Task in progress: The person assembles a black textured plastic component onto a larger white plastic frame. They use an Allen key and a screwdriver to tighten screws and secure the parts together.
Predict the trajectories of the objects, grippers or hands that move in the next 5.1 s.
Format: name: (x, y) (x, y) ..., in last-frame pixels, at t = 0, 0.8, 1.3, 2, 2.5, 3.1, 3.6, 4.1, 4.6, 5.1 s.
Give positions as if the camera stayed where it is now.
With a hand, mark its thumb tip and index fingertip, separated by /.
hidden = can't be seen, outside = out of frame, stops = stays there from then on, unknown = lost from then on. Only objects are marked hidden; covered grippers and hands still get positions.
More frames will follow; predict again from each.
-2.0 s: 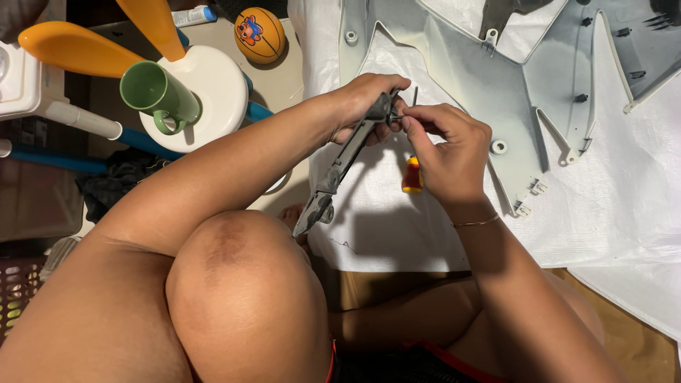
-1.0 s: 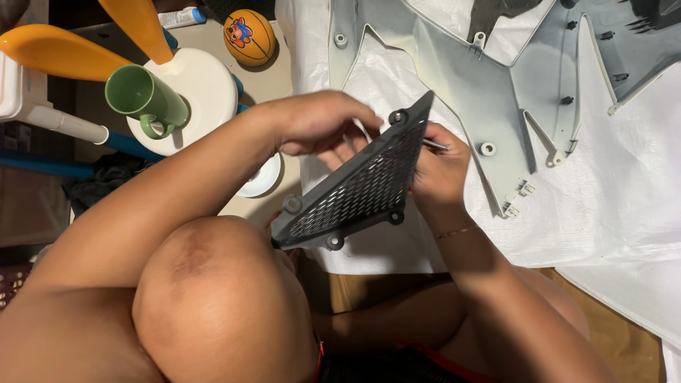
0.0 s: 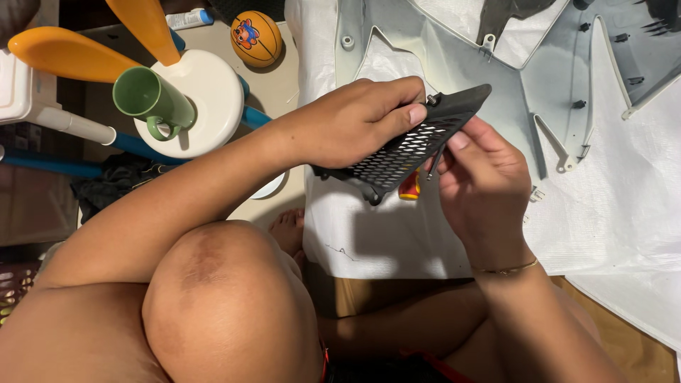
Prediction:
black triangular mesh panel: (402, 149) (390, 126) (380, 131) (381, 140) (388, 135) (401, 166) (399, 167) (398, 170) (417, 175) (392, 175)
metal Allen key: (436, 162) (438, 124) (476, 85) (427, 110) (433, 108) hidden hidden hidden hidden (467, 139)
left hand: (423, 112)/(408, 119) (429, 77)/(427, 116) (419, 90)/(402, 125) (411, 93)/(407, 124) (408, 79)/(420, 110) (436, 111)/(458, 111) (439, 113)/(454, 110) (439, 118)/(446, 118) (441, 151)/(449, 148) (421, 149)/(426, 147)
right hand: (461, 139)/(444, 111) (437, 139)/(444, 130) (439, 124)/(441, 104) (432, 125)/(428, 116) (431, 125)/(440, 108) (454, 126)/(443, 120) (471, 128)/(457, 123) (465, 132)/(453, 130) (463, 145)/(428, 128) (441, 162)/(432, 153)

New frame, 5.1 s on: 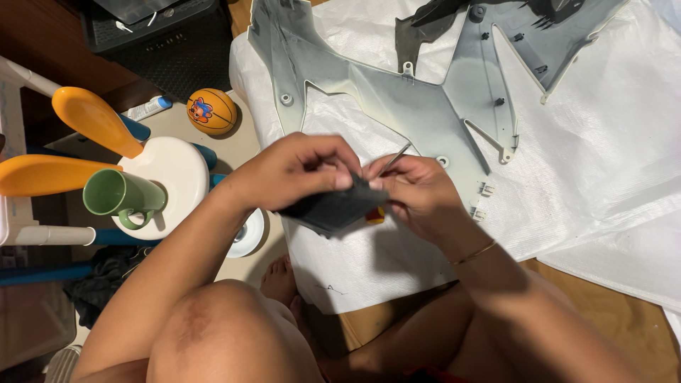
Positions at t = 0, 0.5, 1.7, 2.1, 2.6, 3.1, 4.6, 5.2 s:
black triangular mesh panel: (335, 207) (345, 209) (341, 189) (334, 210) (348, 207) (372, 187) (365, 181) (394, 142)
metal Allen key: (394, 160) (409, 157) (419, 153) (402, 167) (404, 171) hidden (445, 143) (474, 119)
left hand: (347, 181)/(354, 177) (349, 158)/(362, 156) (348, 146)/(352, 138) (341, 155)/(344, 150) (354, 158)/(355, 155) (375, 167)/(377, 132) (392, 139)/(393, 132) (420, 77)/(445, 78)
right hand: (378, 185)/(369, 178) (384, 178)/(385, 169) (403, 152)/(390, 156) (371, 169)/(375, 183) (373, 172)/(377, 182) (388, 150)/(402, 173) (416, 134)/(406, 136) (449, 62)/(439, 73)

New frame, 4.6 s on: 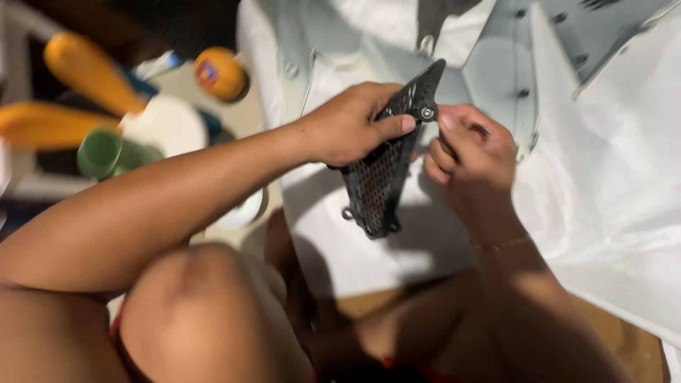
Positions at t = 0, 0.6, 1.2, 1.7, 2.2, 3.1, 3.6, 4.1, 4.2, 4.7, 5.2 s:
black triangular mesh panel: (386, 165) (424, 123) (433, 95) (415, 125) (383, 115) (345, 172) (346, 189) (392, 192) (392, 185) (409, 179) (408, 175)
metal Allen key: (479, 131) (521, 102) (611, 40) (591, 69) (569, 101) (535, 145) (486, 220) (544, 261) (543, 261) (552, 249) (587, 210)
left hand: (421, 121)/(422, 115) (463, 49)/(490, 54) (507, 0)/(541, 34) (546, 43)/(566, 57) (508, 65)/(522, 110) (478, 126)/(514, 161) (469, 143)/(504, 172) (471, 172)/(558, 146) (473, 174)/(572, 141) (491, 155)/(586, 119) (518, 117)/(588, 110)
right hand: (447, 118)/(436, 120) (499, 34)/(486, 47) outside/(552, 6) (612, 37)/(573, 55) (554, 81)/(584, 48) (525, 144)/(557, 144) (527, 165)/(535, 161) (531, 208)/(514, 192) (539, 205)/(510, 193) (557, 194)/(533, 182) (566, 157)/(563, 153)

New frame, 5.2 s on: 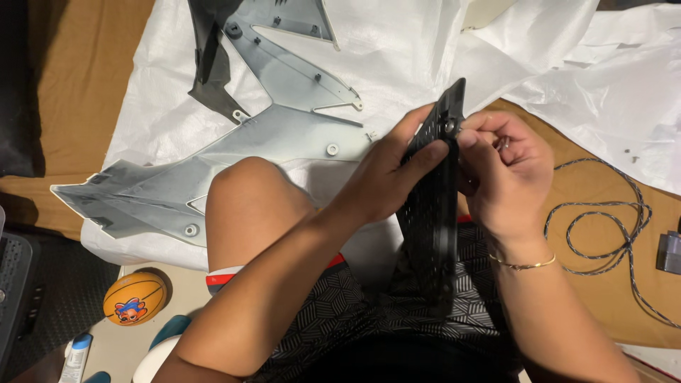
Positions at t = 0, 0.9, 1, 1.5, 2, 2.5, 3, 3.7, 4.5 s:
black triangular mesh panel: (433, 202) (429, 196) (428, 197) (426, 189) (421, 187) (416, 187) (414, 190) (407, 176) (408, 171)
metal Allen key: (500, 143) (491, 155) (493, 150) (484, 138) hidden hidden hidden hidden hidden
left hand: (446, 145)/(445, 104) (445, 152)/(445, 99) (442, 147)/(443, 98) (437, 144)/(433, 95) (429, 149)/(424, 94) (426, 139)/(421, 105) (429, 146)/(429, 126) (421, 133)/(413, 106) (419, 123)/(408, 104)
right hand: (470, 133)/(466, 132) (469, 132)/(460, 139) (468, 129)/(461, 135) (458, 127)/(450, 129) (453, 127)/(441, 136) (443, 132)/(436, 129) (448, 132)/(442, 137) (443, 141)/(431, 118) (438, 148)/(429, 114)

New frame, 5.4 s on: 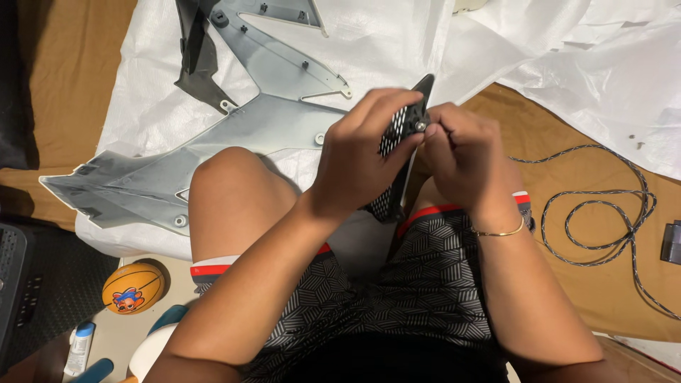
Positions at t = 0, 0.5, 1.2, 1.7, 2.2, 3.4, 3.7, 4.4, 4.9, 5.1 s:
black triangular mesh panel: (397, 160) (390, 174) (393, 182) (381, 184) (370, 207) (317, 160) (301, 156) (381, 171) (376, 165) (382, 170)
red and yellow stubby screwdriver: (317, 212) (317, 212) (317, 212) (317, 212) (317, 212) (317, 212) (324, 215) (430, 155) (441, 159) (436, 178)
left hand: (417, 136)/(415, 98) (407, 124)/(395, 121) (402, 122)/(401, 124) (392, 126)/(381, 134) (389, 132)/(375, 145) (301, 82)/(306, 104) (290, 71)/(299, 88) (400, 135)/(406, 127) (396, 131)/(385, 122) (403, 138)/(391, 130)
right hand: (431, 124)/(425, 126) (421, 135)/(414, 143) (413, 132)/(404, 139) (403, 140)/(412, 141) (382, 143)/(390, 149) (362, 190)/(364, 179) (322, 223)/(342, 203) (422, 146)/(416, 148) (418, 153)/(415, 147) (399, 155)/(405, 134)

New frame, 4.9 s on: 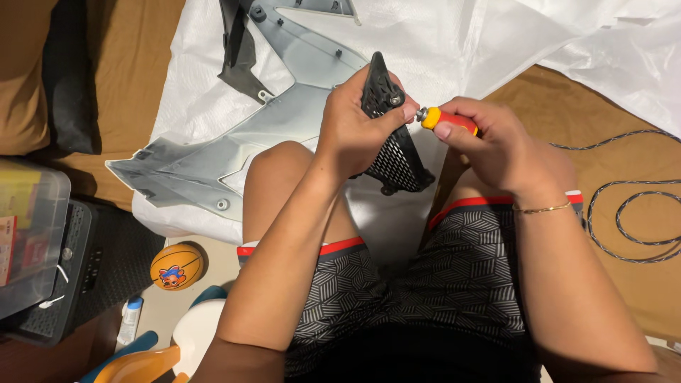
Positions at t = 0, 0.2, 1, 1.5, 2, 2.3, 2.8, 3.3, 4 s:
black triangular mesh panel: (390, 144) (396, 148) (383, 149) (390, 153) (355, 161) (369, 170) (376, 174) (372, 182) (376, 182)
red and yellow stubby screwdriver: (449, 122) (440, 131) (443, 133) (429, 143) (423, 173) stops
metal screwdriver bit: (415, 113) (414, 114) (412, 121) (423, 97) (414, 120) (409, 134) (419, 123) (414, 129) (421, 135)
left hand: (412, 109)/(401, 100) (418, 116)/(407, 108) (408, 105)/(393, 93) (417, 110)/(416, 115) (385, 124)/(384, 128) (405, 128)/(401, 128) (394, 83)/(398, 120) (402, 96)/(399, 124) (390, 97)/(393, 124)
right hand: (435, 134)/(432, 128) (414, 134)/(421, 112) (413, 139)/(425, 133) (413, 156)/(418, 146) (416, 145)/(417, 119) (417, 137)/(417, 133) (442, 122)/(440, 129) (430, 128)/(432, 134) (433, 135)/(434, 145)

